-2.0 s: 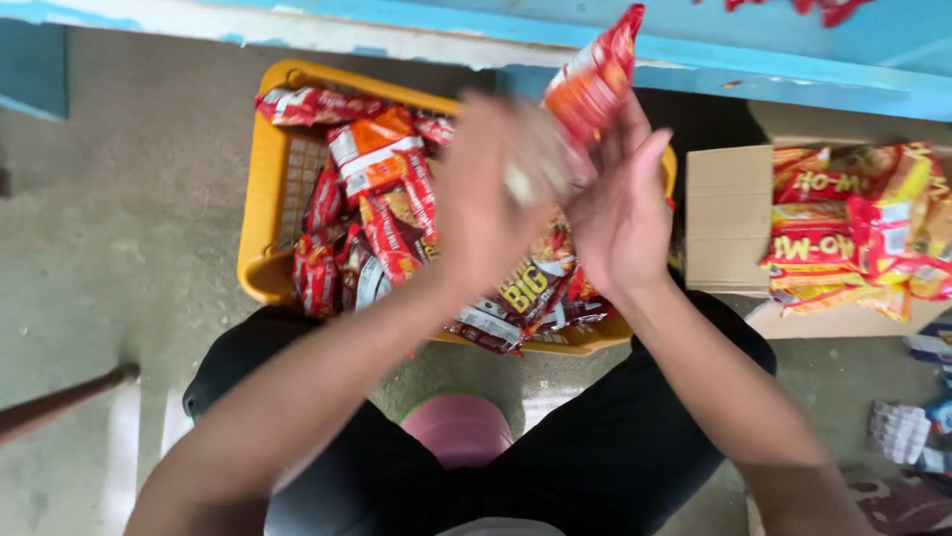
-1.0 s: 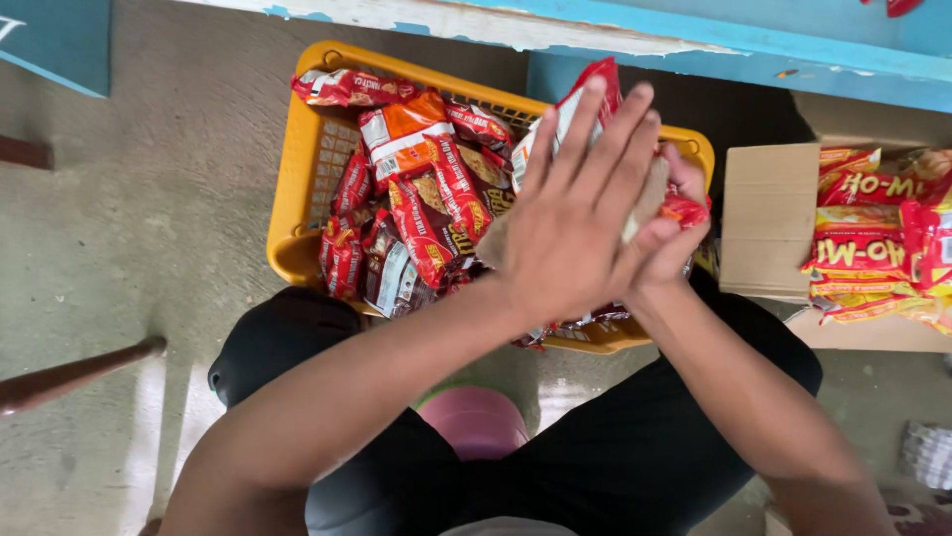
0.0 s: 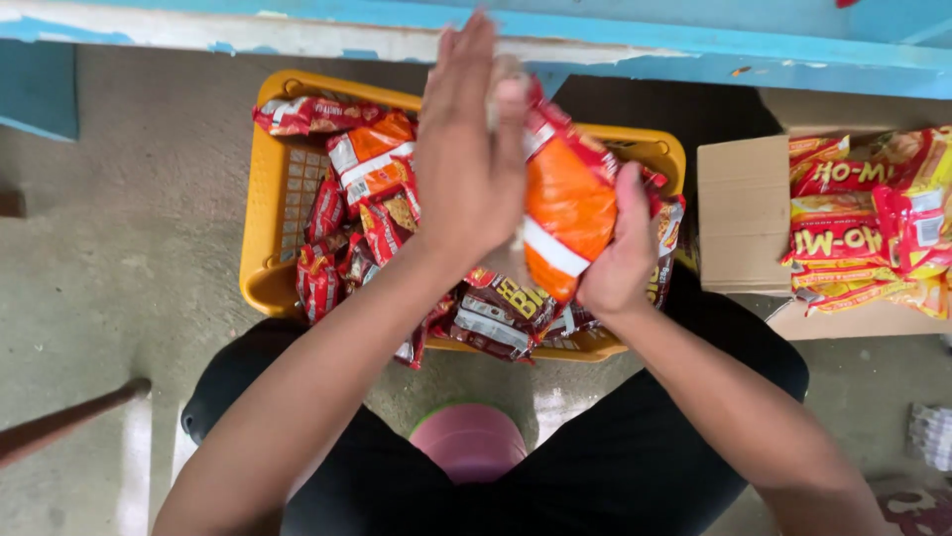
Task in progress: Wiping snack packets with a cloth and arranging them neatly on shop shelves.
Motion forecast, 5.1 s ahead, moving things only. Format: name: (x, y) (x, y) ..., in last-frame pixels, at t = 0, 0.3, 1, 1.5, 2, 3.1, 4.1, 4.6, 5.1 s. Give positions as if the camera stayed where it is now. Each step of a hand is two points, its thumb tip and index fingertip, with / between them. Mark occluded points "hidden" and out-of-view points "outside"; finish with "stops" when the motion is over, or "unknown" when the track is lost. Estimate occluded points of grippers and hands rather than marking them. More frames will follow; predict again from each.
brown cloth with white stars: (509, 164) (429, 224) (511, 306) (475, 192) hidden (469, 233) (490, 259) (442, 215) (502, 264)
red and orange noodle packet: (565, 201) (589, 238) (551, 229) (553, 130) (573, 180) (502, 201) (552, 210) (561, 166) (555, 112)
left hand: (533, 116)/(510, 43) (600, 187)/(596, 113) (460, 58)/(474, 133) (650, 249)/(660, 167) (546, 126)/(529, 64) (446, 17)/(454, 70) (481, 104)/(499, 148) (609, 235)/(596, 218) (559, 149)/(527, 99)
right hand: (640, 174)/(577, 145) (631, 197)/(595, 175) (600, 203)/(548, 184) (659, 167)/(626, 164) (654, 159)/(603, 139) (544, 190)/(527, 195) (612, 179)/(565, 175) (597, 182)/(557, 159) (672, 130)/(626, 109)

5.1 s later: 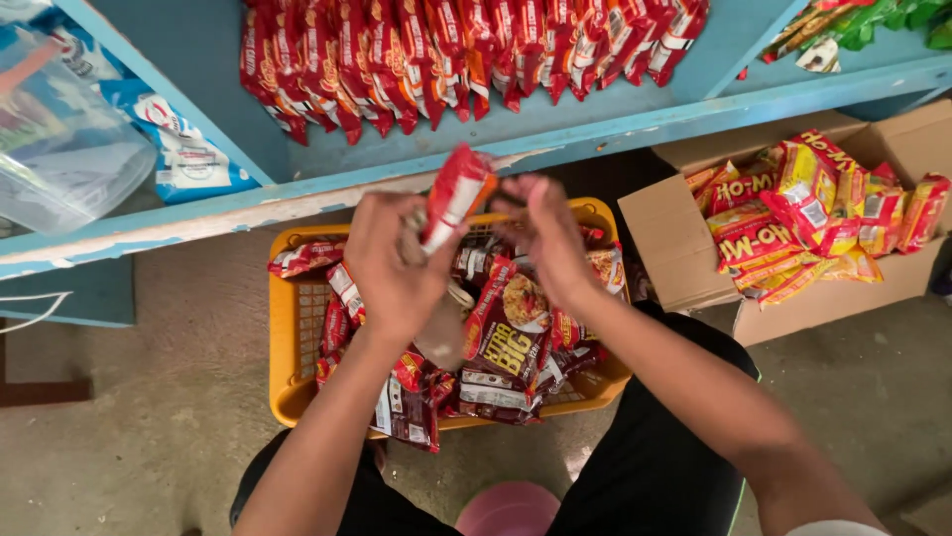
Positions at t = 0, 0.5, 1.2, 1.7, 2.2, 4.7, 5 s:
brown cloth with white stars: (440, 316) (463, 325) (446, 333) (431, 298) hidden (424, 304) (387, 320)
red and orange noodle packet: (457, 201) (486, 211) (476, 267) (455, 241) (507, 257) (471, 244) (482, 251)
left hand: (461, 225)/(422, 200) (429, 223)/(419, 201) (422, 208)/(429, 212) (376, 182)/(364, 203) (501, 235)/(487, 199) (321, 321)/(359, 296) (490, 243)/(463, 189)
right hand: (547, 190)/(520, 184) (549, 195)/(509, 207) (507, 209)/(507, 246) (513, 206)/(515, 206) (522, 223)/(500, 256) (491, 243)/(487, 222) (486, 234)/(472, 266)

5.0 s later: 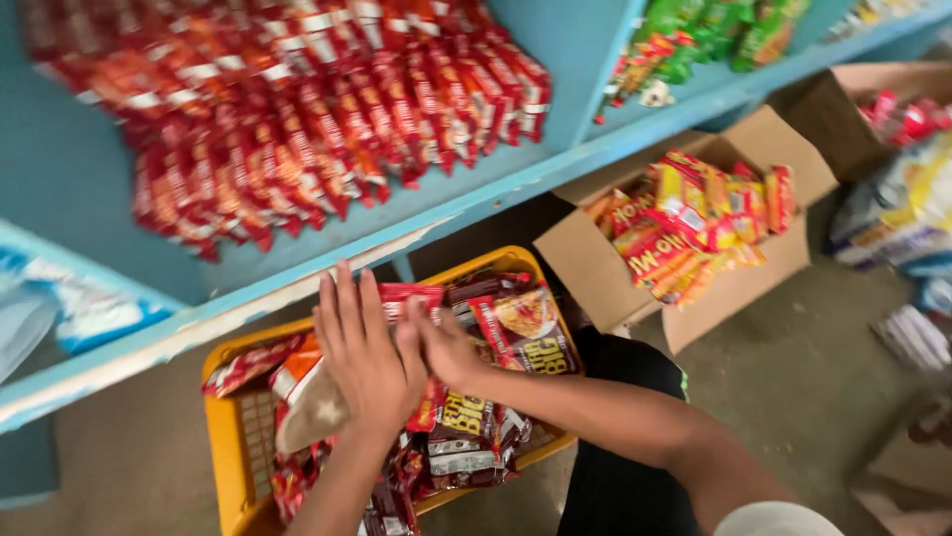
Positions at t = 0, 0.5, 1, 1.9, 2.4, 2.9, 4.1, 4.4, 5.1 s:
brown cloth with white stars: (309, 411) (388, 425) (388, 425) (388, 425) (388, 425) (388, 425) (388, 425) (398, 409) (193, 407)
red and orange noodle packet: (412, 320) (435, 292) (459, 217) outside outside outside outside hidden hidden
left hand: (400, 314)/(367, 271) (388, 338)/(365, 282) (474, 251)/(449, 208) outside outside (433, 46)/outside (297, 424)/(237, 375) (377, 438)/(365, 393) (97, 452)/(102, 396)
right hand: (411, 304)/(405, 336) (474, 237)/(436, 256) (439, 295)/(487, 184) outside (417, 39)/outside (419, 50)/outside (453, 76)/(504, 0) (486, 223)/(494, 181) (436, 352)/(424, 329)

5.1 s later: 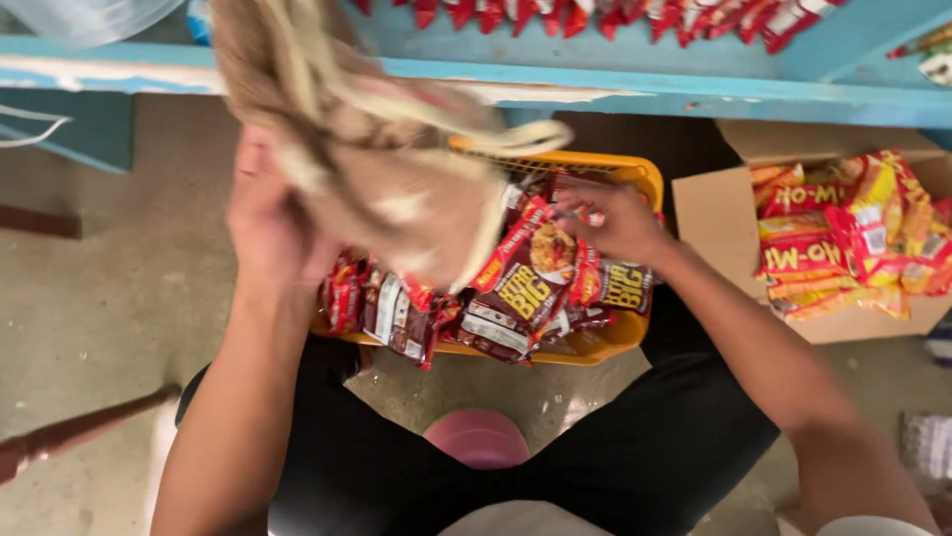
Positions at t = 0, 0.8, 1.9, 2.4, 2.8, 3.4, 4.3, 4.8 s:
brown cloth with white stars: (372, 149) (206, 164) (430, 192) (527, 220) (535, 159) (519, 186) (506, 271) (523, 208)
red and orange noodle packet: hidden hidden (635, 167) (559, 217) (560, 256) (564, 252) (538, 248) (556, 202)
left hand: (295, 140)/(306, 83) (184, 161)/(178, 109) (496, 216)/(483, 146) (534, 162)/(512, 128) (546, 194)/(514, 146) (546, 224)/(513, 173) (493, 176)/(505, 190) (579, 269)/(547, 224)
right hand: (562, 226)/(559, 197) (189, 291)/(150, 263) (730, 162)/(636, 118) (587, 175)/(540, 165) (567, 201)/(532, 190) (561, 208)/(533, 209) (553, 224)/(529, 225) (592, 200)/(526, 182)

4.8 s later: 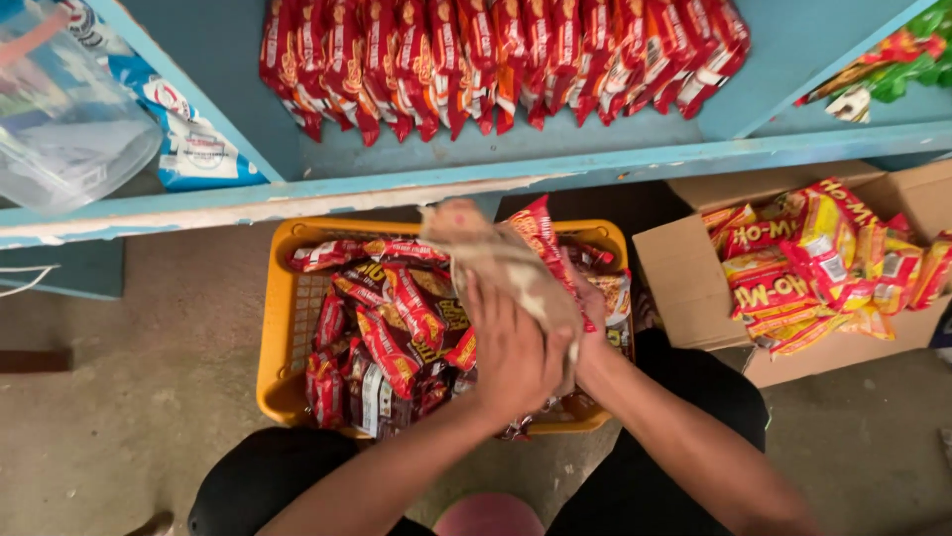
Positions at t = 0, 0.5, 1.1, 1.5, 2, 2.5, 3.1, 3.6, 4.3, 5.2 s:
brown cloth with white stars: (503, 275) (503, 311) (546, 270) (495, 334) (544, 279) (493, 323) (504, 319) (547, 293) (499, 364) (530, 288)
red and orange noodle packet: (544, 253) (555, 290) (571, 232) (547, 327) (595, 318) (544, 330) (549, 319) (514, 244) (549, 297) (569, 265)
left hand: (566, 327)/(531, 283) (510, 239)/(500, 234) (572, 310)/(542, 266) (509, 247)/(493, 229) (577, 324)/(554, 281) (496, 243)/(489, 235) (502, 257)/(496, 238) (584, 350)/(551, 311) (483, 269)/(467, 267) (533, 327)/(515, 313)
right hand: (574, 253)/(510, 243) (557, 268)/(537, 265) (599, 231)/(554, 215) (545, 283)/(524, 281) (579, 276)/(536, 253) (538, 283)/(516, 289) (556, 285)/(539, 289) (583, 279)/(537, 255) (580, 270)/(523, 261) (627, 248)/(541, 251)

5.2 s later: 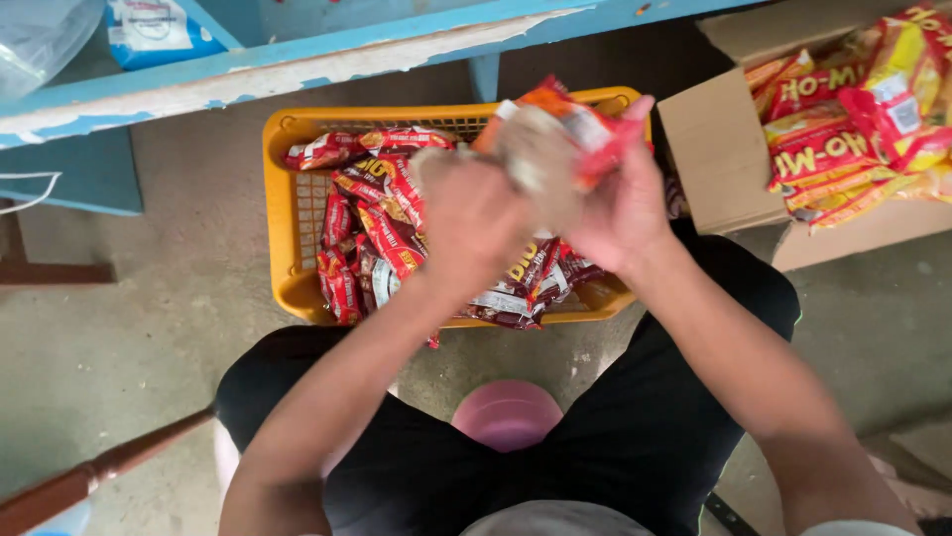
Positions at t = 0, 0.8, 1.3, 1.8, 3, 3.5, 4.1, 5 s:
brown cloth with white stars: (528, 164) (510, 87) (553, 98) (537, 93) (525, 184) (625, 153) (536, 209) (596, 120)
red and orange noodle packet: (573, 131) (563, 152) (590, 158) (554, 197) (582, 193) (589, 69) (602, 208) (653, 192)
left hand: (533, 210)/(510, 192) (547, 119)/(506, 51) (587, 151)/(527, 74) (548, 92)/(522, 56) (529, 53)/(545, 75) (660, 246)/(655, 172) (552, 34)/(573, 39) (655, 173)/(628, 102)
right hand: (644, 103)/(540, 117) (595, 194)/(558, 189) (614, 121)/(541, 96) (574, 136)/(524, 122) (606, 146)/(537, 147) (643, 144)/(602, 107) (606, 169)/(550, 158) (685, 117)/(620, 69)

